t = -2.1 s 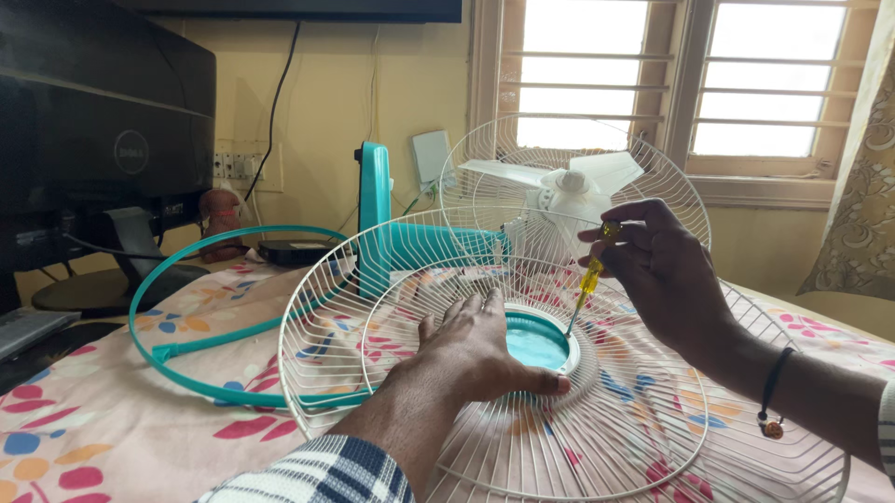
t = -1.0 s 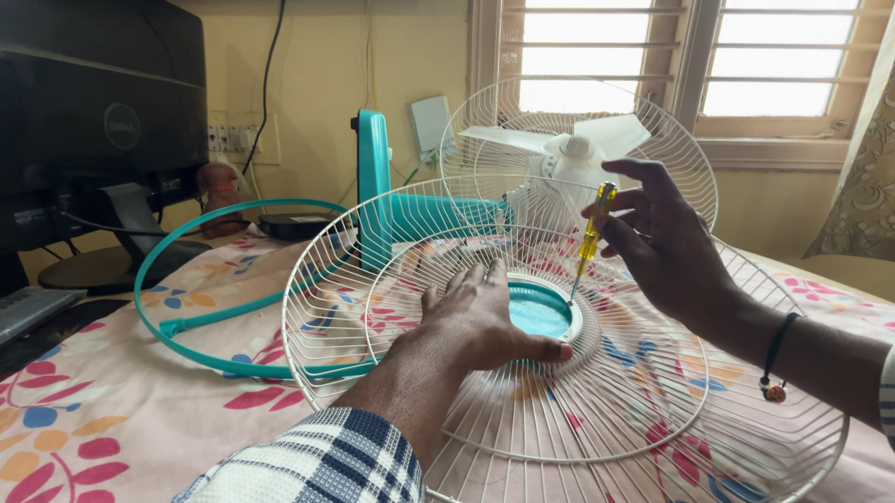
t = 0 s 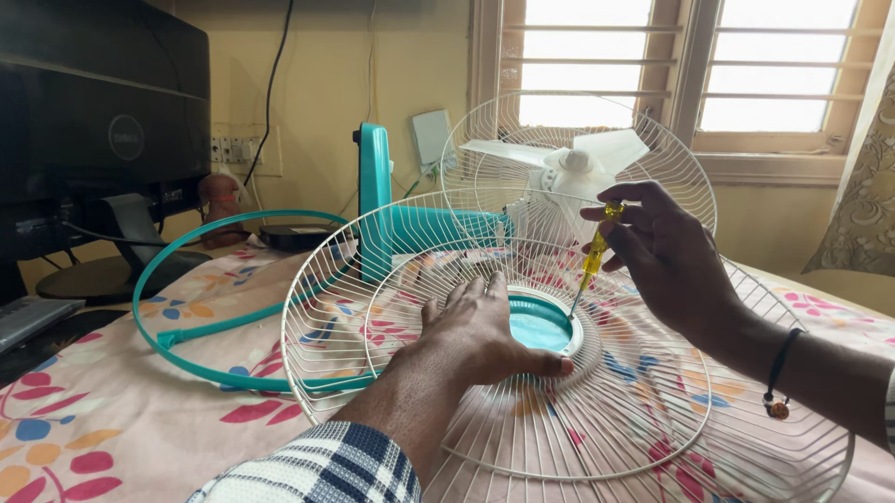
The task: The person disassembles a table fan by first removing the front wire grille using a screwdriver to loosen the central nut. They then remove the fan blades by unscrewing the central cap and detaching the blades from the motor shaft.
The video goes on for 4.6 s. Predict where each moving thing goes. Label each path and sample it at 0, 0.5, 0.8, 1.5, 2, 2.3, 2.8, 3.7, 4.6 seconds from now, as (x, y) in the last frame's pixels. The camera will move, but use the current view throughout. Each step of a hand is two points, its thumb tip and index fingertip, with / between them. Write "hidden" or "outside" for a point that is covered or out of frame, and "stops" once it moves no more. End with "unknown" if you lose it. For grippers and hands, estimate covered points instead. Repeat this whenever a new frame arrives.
left hand: (574, 370)/(495, 277) (567, 371)/(489, 271) (450, 271)/(422, 265) (416, 283)/(417, 276) (417, 283)/(420, 279) (418, 282)/(421, 280) (420, 282)/(423, 282) (422, 281)/(426, 285) (425, 275)/(423, 282)
right hand: (610, 226)/(603, 204) (592, 233)/(596, 209) (603, 224)/(588, 202) (598, 232)/(610, 204) (591, 240)/(600, 215) (610, 223)/(623, 197) (604, 229)/(610, 200) (607, 232)/(590, 205) (599, 227)/(609, 201)

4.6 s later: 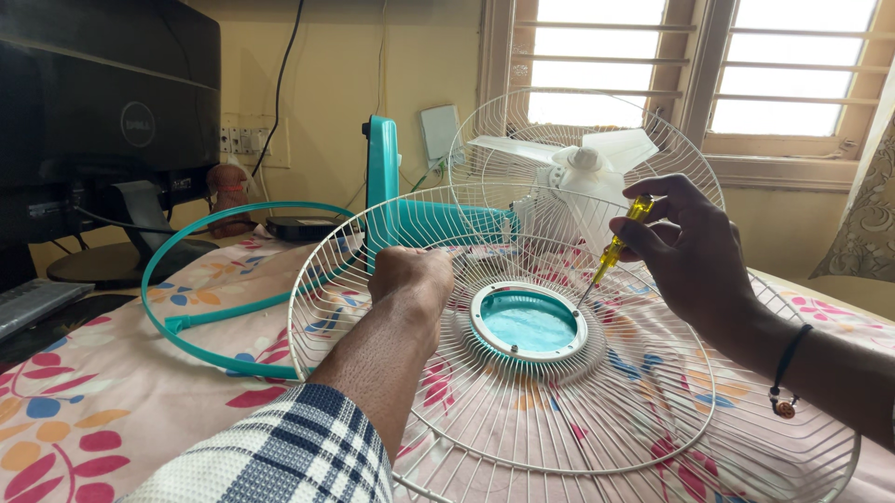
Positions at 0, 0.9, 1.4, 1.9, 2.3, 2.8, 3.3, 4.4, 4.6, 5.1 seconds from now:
yellow screwdriver: (611, 253) (600, 256) (612, 260) (637, 281) (622, 303) (614, 304) (633, 334) stops
left hand: (437, 269)/(435, 276) (434, 273)/(434, 275) (437, 274)/(439, 277) (438, 273)/(438, 274) (435, 271)/(438, 271) (441, 270)/(442, 278) (445, 275)/(446, 270) (448, 275)/(446, 270) (454, 276)/(446, 267) (559, 381)/(475, 271)
right hand: (615, 226)/(626, 201) (613, 237)/(597, 204) (618, 236)/(625, 196) (618, 249)/(640, 230) (598, 295)/(608, 269) (601, 299)/(606, 276) (585, 302)/(588, 302) (579, 311)/(595, 309) (589, 284)/(592, 283) (610, 249)/(602, 252)

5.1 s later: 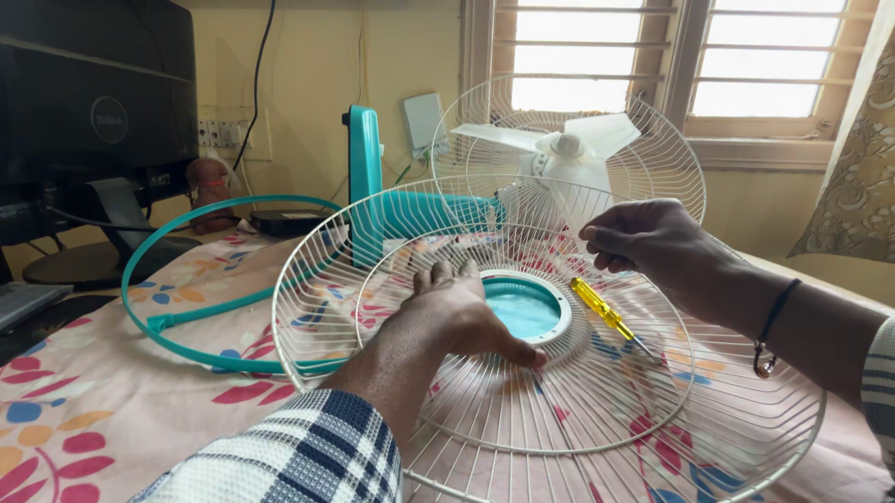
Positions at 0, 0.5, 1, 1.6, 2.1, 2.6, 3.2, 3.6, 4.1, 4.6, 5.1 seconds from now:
yellow screwdriver: (613, 319) (613, 319) (613, 319) (613, 319) (613, 319) (613, 315) (563, 215) (526, 250) (522, 262) (525, 266) (522, 269)
left hand: (544, 365)/(460, 260) (543, 366)/(456, 255) (543, 362)/(460, 261) (543, 360)/(461, 262) (542, 362)/(460, 262) (540, 362)/(455, 265) (524, 363)/(450, 282) (531, 359)/(468, 281) stops
right hand: (592, 233)/(584, 237) (765, 210)/(751, 211) (740, 319)/(742, 315) (751, 326)/(753, 318) (762, 219)/(763, 221) (575, 307)/(581, 282) (571, 200)/(574, 173) (535, 218)/(548, 192) (537, 226)/(542, 201) (539, 230)/(544, 204) (534, 238)/(544, 210)

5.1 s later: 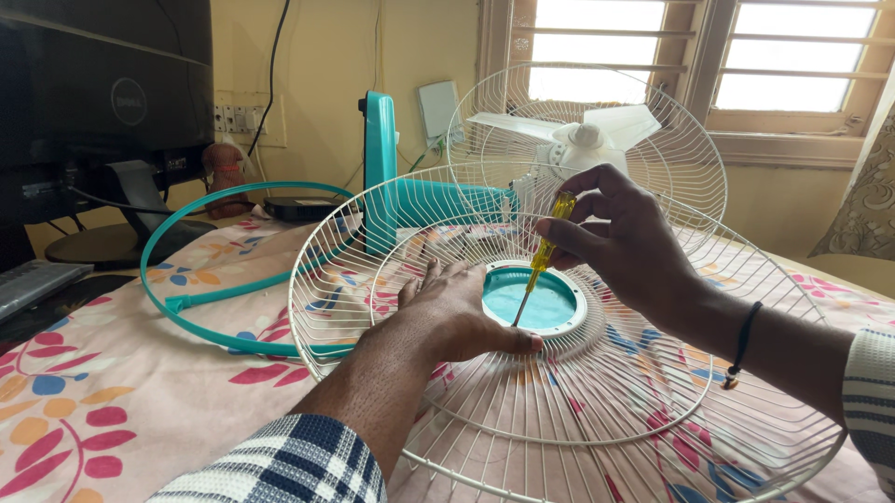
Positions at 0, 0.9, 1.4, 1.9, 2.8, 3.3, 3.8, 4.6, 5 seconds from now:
round teal grille cap: (530, 299) (511, 298) (511, 299) (501, 302) stops
left hand: (544, 348)/(478, 269) (544, 352)/(483, 269) (542, 353)/(483, 271) (540, 358)/(482, 264) (542, 354)/(476, 263) (542, 356)/(476, 264) (542, 355)/(475, 262) (539, 352)/(488, 280) (542, 348)/(497, 319)
right hand: (548, 229)/(559, 202) (559, 224)/(537, 199) (543, 232)/(533, 209) (545, 230)/(527, 224) (532, 236)/(523, 204) (537, 234)/(529, 214) (520, 247)/(517, 220) (525, 232)/(512, 231) (520, 230)/(518, 195)

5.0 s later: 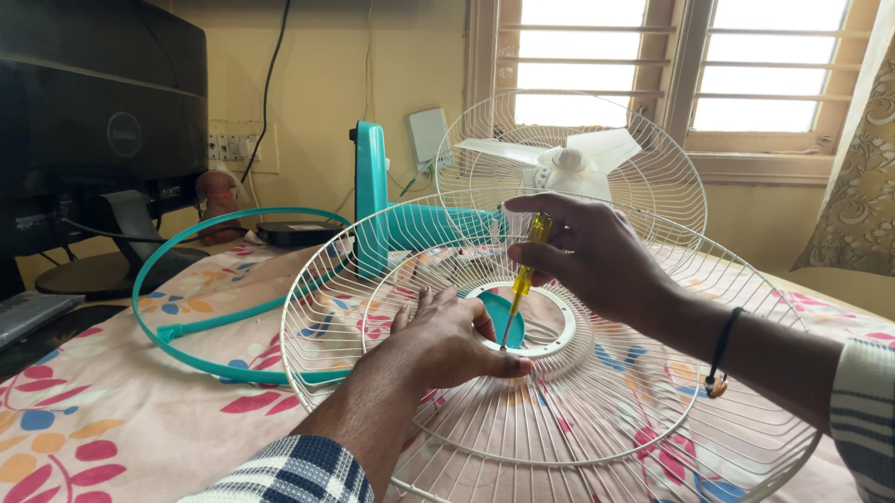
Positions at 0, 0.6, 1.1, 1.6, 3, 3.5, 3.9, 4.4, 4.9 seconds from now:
yellow screwdriver: (523, 279) (510, 282) (523, 271) (534, 264) (530, 279) (527, 281) stops
round teal grille cap: (496, 320) (496, 322) (497, 319) (499, 319) (521, 324) stops
left hand: (536, 371)/(491, 342) (534, 375)/(490, 345) (527, 369)/(500, 350) (535, 386)/(500, 352) (528, 377)/(495, 348) (527, 376)/(494, 343) (526, 379)/(494, 342) (523, 378)/(501, 343) (524, 376)/(520, 340)
right hand: (511, 255)/(508, 221) (504, 260)/(486, 241) (528, 236)/(509, 201) (547, 227)/(539, 216) (542, 247)/(535, 229) (536, 252)/(531, 233) (529, 253)/(513, 226) (521, 255)/(506, 233) (522, 254)/(520, 230)

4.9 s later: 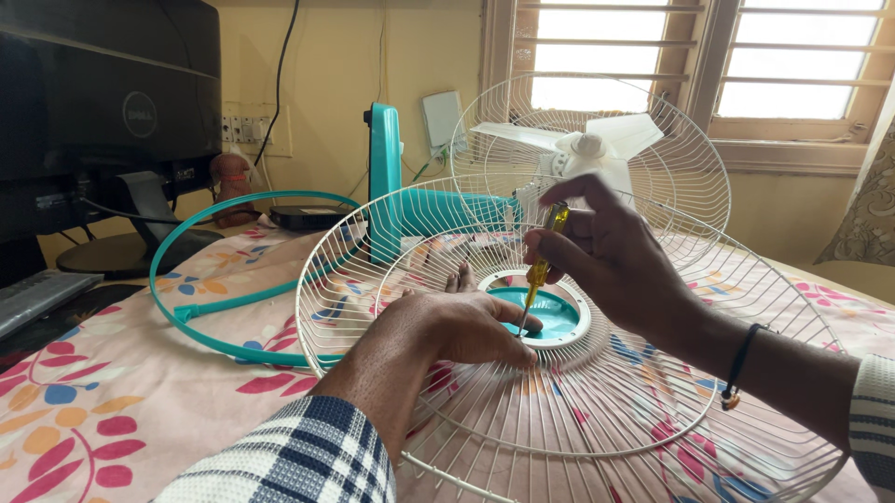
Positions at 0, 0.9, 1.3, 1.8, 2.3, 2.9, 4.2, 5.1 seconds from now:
right hand: (538, 240)/(537, 216) (552, 228)/(530, 210) (543, 237)/(528, 206) (543, 236)/(539, 200) (538, 242)/(538, 211) (540, 243)/(547, 217) (558, 236)/(545, 211) (545, 239)/(536, 214)

